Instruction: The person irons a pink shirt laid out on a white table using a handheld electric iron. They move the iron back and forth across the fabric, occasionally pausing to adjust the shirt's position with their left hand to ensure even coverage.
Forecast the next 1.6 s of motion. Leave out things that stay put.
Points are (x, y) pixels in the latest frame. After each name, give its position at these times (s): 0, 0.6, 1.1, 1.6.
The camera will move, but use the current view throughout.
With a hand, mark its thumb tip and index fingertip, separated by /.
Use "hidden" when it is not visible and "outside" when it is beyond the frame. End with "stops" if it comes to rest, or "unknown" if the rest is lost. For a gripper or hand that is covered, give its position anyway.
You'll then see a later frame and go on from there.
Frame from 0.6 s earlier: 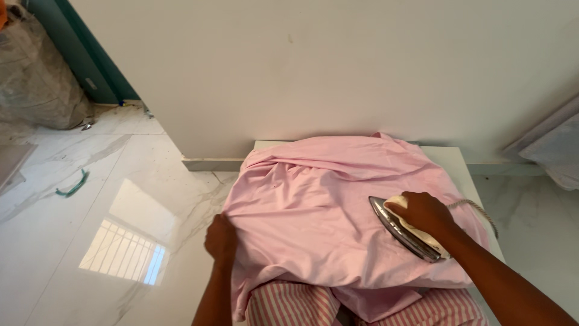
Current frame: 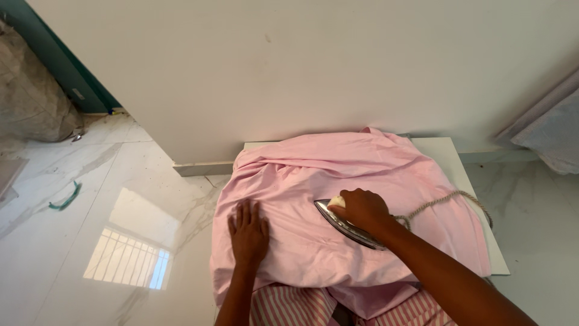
electric iron with cream handle: (351, 223) (438, 215) (498, 208) (474, 183)
right hand: (330, 208)/(346, 202) (424, 189)/(440, 190) (482, 179)/(501, 185) (460, 156)/(482, 159)

